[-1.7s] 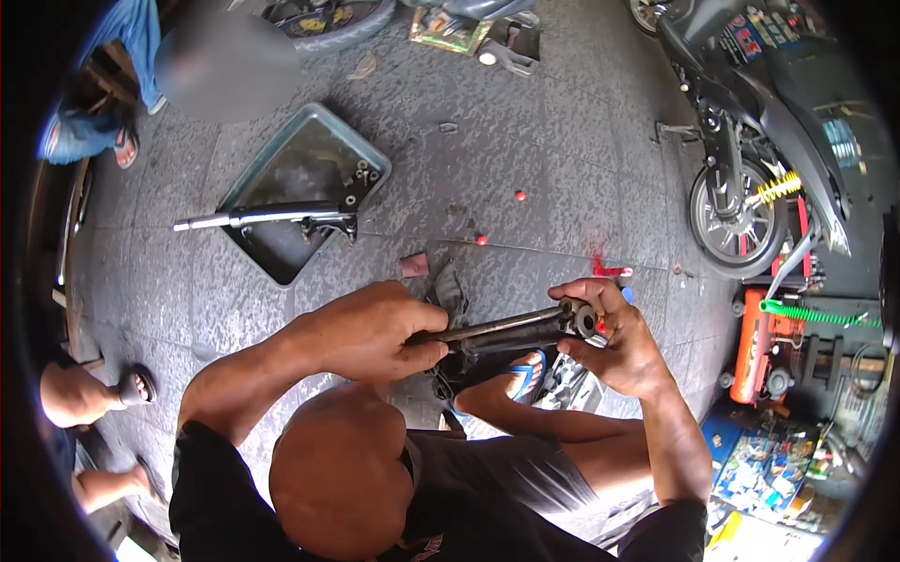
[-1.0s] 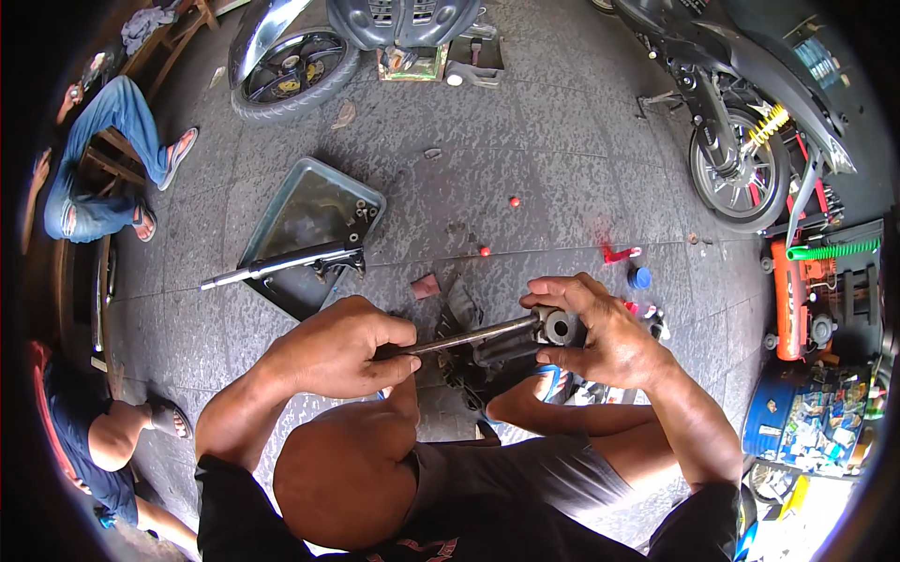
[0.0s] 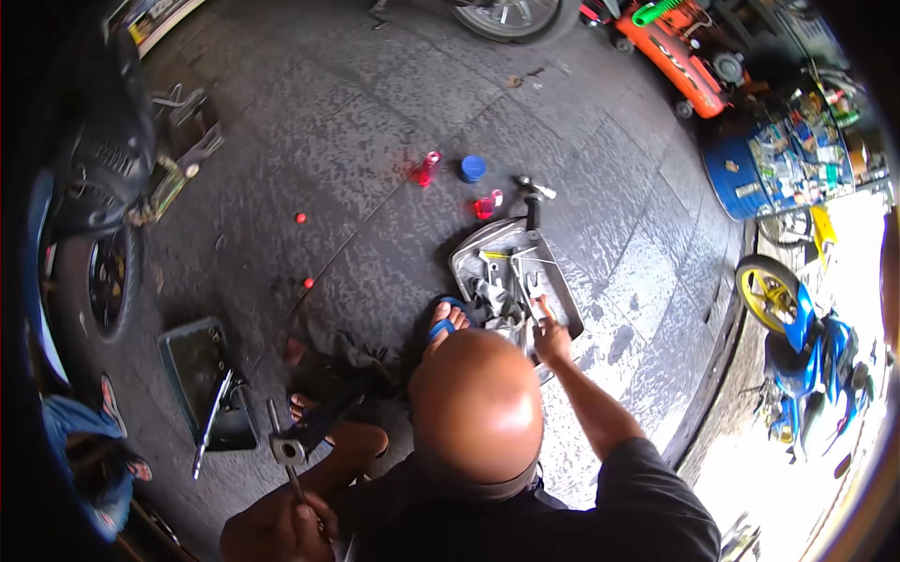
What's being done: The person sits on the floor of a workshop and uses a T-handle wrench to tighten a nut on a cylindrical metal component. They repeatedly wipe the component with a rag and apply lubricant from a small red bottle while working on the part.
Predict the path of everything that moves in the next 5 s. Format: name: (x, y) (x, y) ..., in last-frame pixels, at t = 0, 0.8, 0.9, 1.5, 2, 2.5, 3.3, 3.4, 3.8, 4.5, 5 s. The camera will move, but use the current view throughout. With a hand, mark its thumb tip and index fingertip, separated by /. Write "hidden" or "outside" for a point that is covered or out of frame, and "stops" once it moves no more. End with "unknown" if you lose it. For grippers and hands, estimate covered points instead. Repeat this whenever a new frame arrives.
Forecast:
black motorcycle fork leg: (315, 426) (348, 433) (351, 440) (354, 443) (354, 442) (339, 440) (361, 448) (355, 448) (351, 445) (318, 424) (319, 430)
long steel axle bolt: (295, 482) (358, 471) (367, 475) (391, 475) (395, 473) (383, 471) (391, 509) (377, 506) (342, 497) (296, 471) (333, 472)
L-shaped hex key: (517, 274) (732, 194) (696, 265) (464, 417) (423, 413) (414, 383) (449, 500) (435, 499) (392, 484) (378, 444) (367, 405)
T-handle socket wrench: (536, 320) (741, 376) (730, 427) (557, 481) (523, 477) (522, 448) (549, 495) (536, 489) (528, 481) hidden hidden
left hand: (325, 517)/(319, 507) (361, 501)/(384, 502) (369, 506)/(394, 506) (403, 507)/(427, 508) (407, 500)/(435, 496) (382, 491)/(419, 504) (379, 528)/(407, 555) (366, 525)/(391, 552) (331, 519)/(355, 542) (289, 493)/(315, 516) (337, 500)/(358, 512)
right hand: (536, 324)/(543, 321) (693, 433)/(673, 422) (672, 485)/(652, 474) (584, 525)/(575, 522) (567, 529)/(557, 527) (569, 507)/(555, 504) (594, 501)/(612, 491) (596, 495)/(616, 479) (586, 496)/(605, 487) (603, 301)/(597, 302) (566, 297)/(541, 249)

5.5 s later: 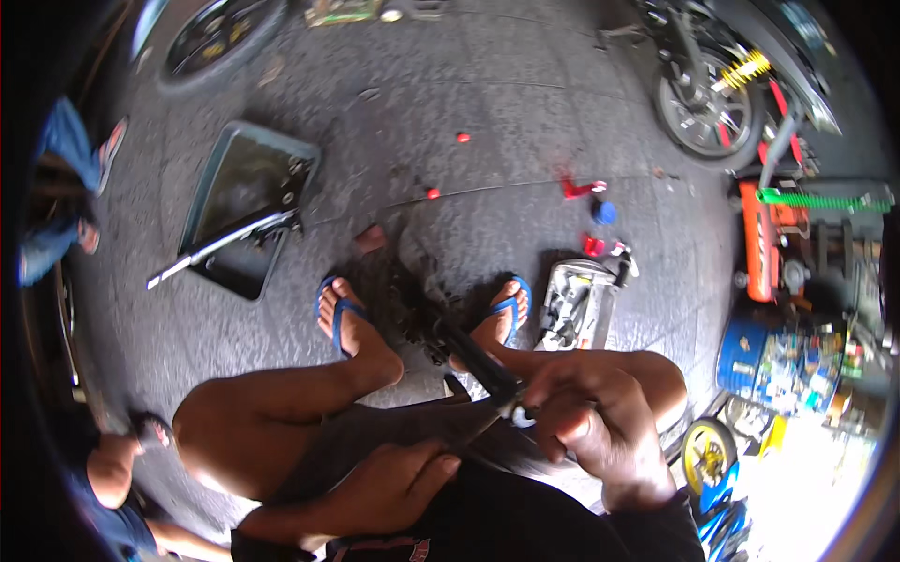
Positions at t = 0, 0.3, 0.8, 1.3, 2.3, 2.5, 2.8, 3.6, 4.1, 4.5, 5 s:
black motorcycle fork leg: (475, 362) (465, 352) (475, 338) (479, 342) (494, 283) (501, 285) (494, 281) (485, 276) stops
long steel axle bolt: (478, 430) (475, 422) (475, 407) (466, 418) (457, 358) (461, 357) (451, 349) (441, 343) (446, 339) stops
L-shaped hex key: (541, 413) (546, 396) (540, 368) (546, 373) (543, 310) (544, 307) (525, 305) (580, 292) (582, 290) (565, 293) (563, 275)
left hand: (452, 459)/(444, 469) (464, 443)/(458, 459) (468, 432)/(464, 450) (452, 390)/(444, 391) (510, 293)/(494, 271) (510, 295)/(495, 274) (510, 299)/(493, 271) (510, 291)/(492, 272) (520, 291)/(493, 266) stops
right hand: (553, 435)/(536, 393) (542, 415)/(535, 404) (577, 425)/(568, 387) (552, 429)/(558, 395) (553, 363)/(551, 341) (635, 290)/(603, 234) (561, 363)/(565, 306) (524, 310)/(563, 265) (525, 290)/(561, 245) (515, 297)/(548, 249) (523, 296)/(552, 270)

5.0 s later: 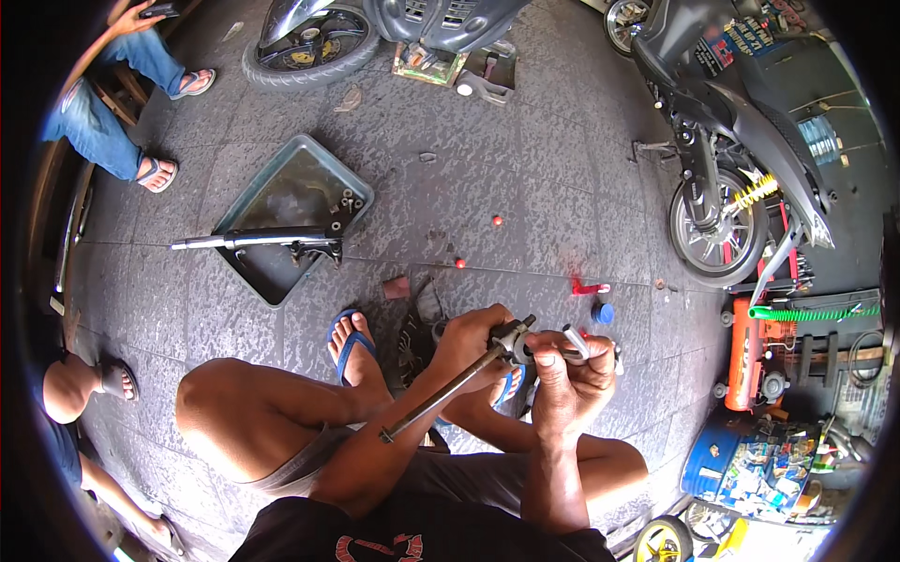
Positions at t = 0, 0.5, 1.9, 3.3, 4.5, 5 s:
black motorcycle fork leg: (503, 337) (506, 334) (502, 332) (515, 339) (495, 345) (455, 360)
long steel axle bolt: (456, 382) (457, 381) (453, 377) (471, 384) (442, 386) (403, 398)
L-shaped hex key: (574, 346) (583, 354) (604, 338) (633, 329) (610, 326) (522, 323)
left hand: (527, 356)/(509, 331) (520, 356)/(508, 331) (524, 353)/(510, 326) (533, 354)/(515, 336) (520, 354)/(504, 340) (493, 361)/(480, 345)
right hand: (541, 356)/(566, 341) (540, 354)/(565, 335) (552, 343)/(560, 332) (620, 339)/(602, 331) (589, 313)/(582, 307) (504, 322)/(501, 318)

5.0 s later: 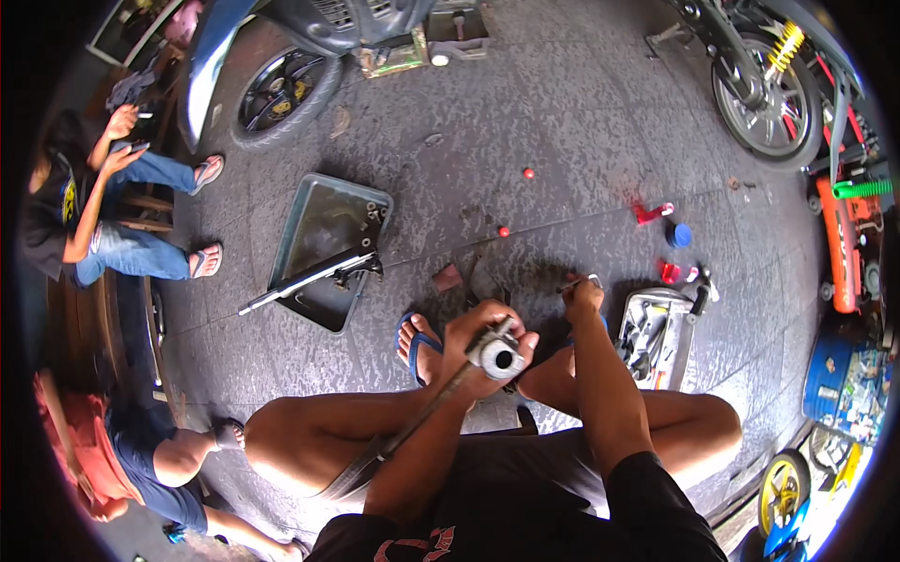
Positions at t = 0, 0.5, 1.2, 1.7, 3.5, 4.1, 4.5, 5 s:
black motorcycle fork leg: (489, 347) (462, 328) (455, 345) (460, 328) (534, 319) (541, 324) stops
long steel axle bolt: (440, 398) (406, 372) (412, 398) (411, 376) (493, 385) stops
L-shaped hex key: (579, 280) (603, 283) stops
small bottle of red oil: (676, 273) (676, 273) (676, 273) (681, 274) (604, 365) (595, 358) (591, 358) (599, 356)
dark dirty rag: (481, 285) (492, 312) (484, 306) (491, 308) stops
left hand: (534, 338)/(512, 325) (501, 317)/(485, 309) (499, 323)/(481, 319) (505, 309)/(486, 302) (567, 324)/(538, 311) stops
right hand: (582, 276)/(577, 272) (484, 331)/(497, 298) (477, 318)/(483, 306) (681, 262)/(709, 274) (606, 363)/(586, 316) stops

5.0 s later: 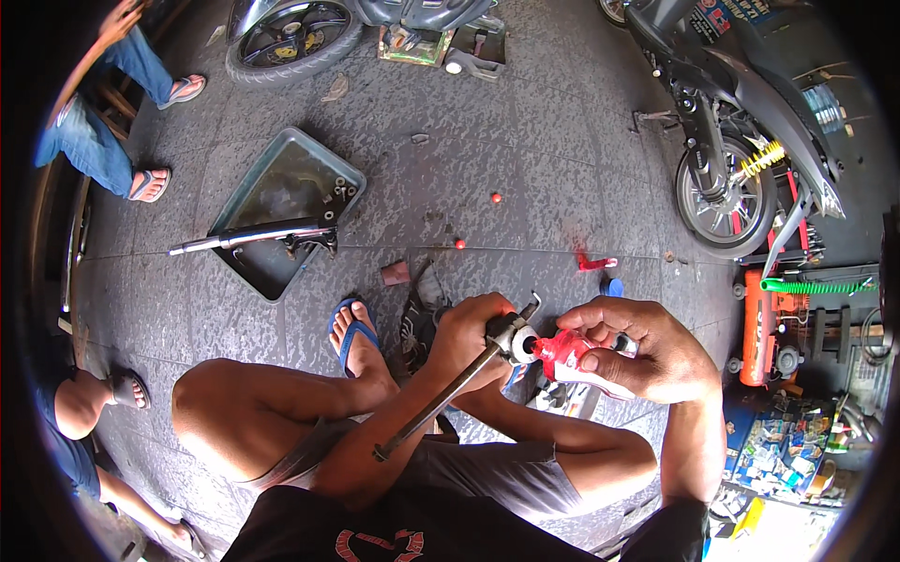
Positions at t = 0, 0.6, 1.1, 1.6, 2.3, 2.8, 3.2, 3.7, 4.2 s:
black motorcycle fork leg: (502, 332) (488, 329) (463, 321) (460, 325) (473, 357) (472, 353) (465, 351) stops
long steel axle bolt: (453, 388) (434, 378) (410, 367) (395, 383) (430, 411) (425, 398) (419, 398) (414, 400) (414, 392)
small bottle of red oil: (579, 360) (698, 278) (813, 273) (747, 271) (604, 313) stops
left hand: (532, 337)/(508, 320) (515, 328)/(494, 318) (499, 325)/(481, 317) (500, 323)/(479, 312) (503, 345)/(490, 329) (505, 339)/(491, 318) (499, 337)/(486, 320) (496, 340)/(484, 320) (502, 346)/(490, 326)
right hand: (581, 366)/(564, 326) (702, 296)/(717, 273) (820, 279)/(822, 271) (758, 272)/(762, 263) (615, 319)/(618, 323) (640, 314)/(641, 329) (647, 298)/(650, 310) (652, 310)/(660, 311) (572, 290)/(536, 273)

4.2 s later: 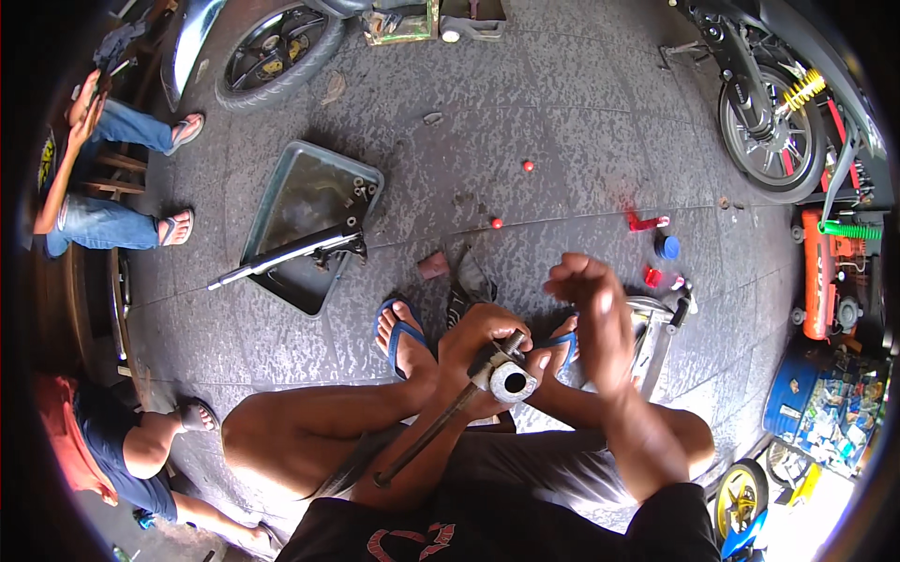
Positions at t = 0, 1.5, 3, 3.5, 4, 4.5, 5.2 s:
black motorcycle fork leg: (492, 365) (480, 370) (472, 352) (491, 341) (518, 340) (521, 341) (527, 341)
long steel axle bolt: (446, 416) (426, 413) (412, 409) (438, 391) (465, 393) (470, 395) (476, 397)
L-shaped hex key: (584, 283) (584, 283) (514, 324) (524, 330) (569, 354) (539, 446) (495, 466)
left hand: (539, 354)/(522, 337) (515, 362)/(496, 338) (511, 341)/(501, 329) (530, 339)/(509, 321) (553, 344)/(528, 329) (550, 340)/(530, 330) (558, 345)/(537, 327)
right hand: (613, 287)/(575, 261) (517, 347)/(473, 320) (530, 331)/(532, 325) (531, 318)/(536, 312) (555, 374)/(553, 357) (638, 365)/(619, 340) (561, 400)/(564, 372)

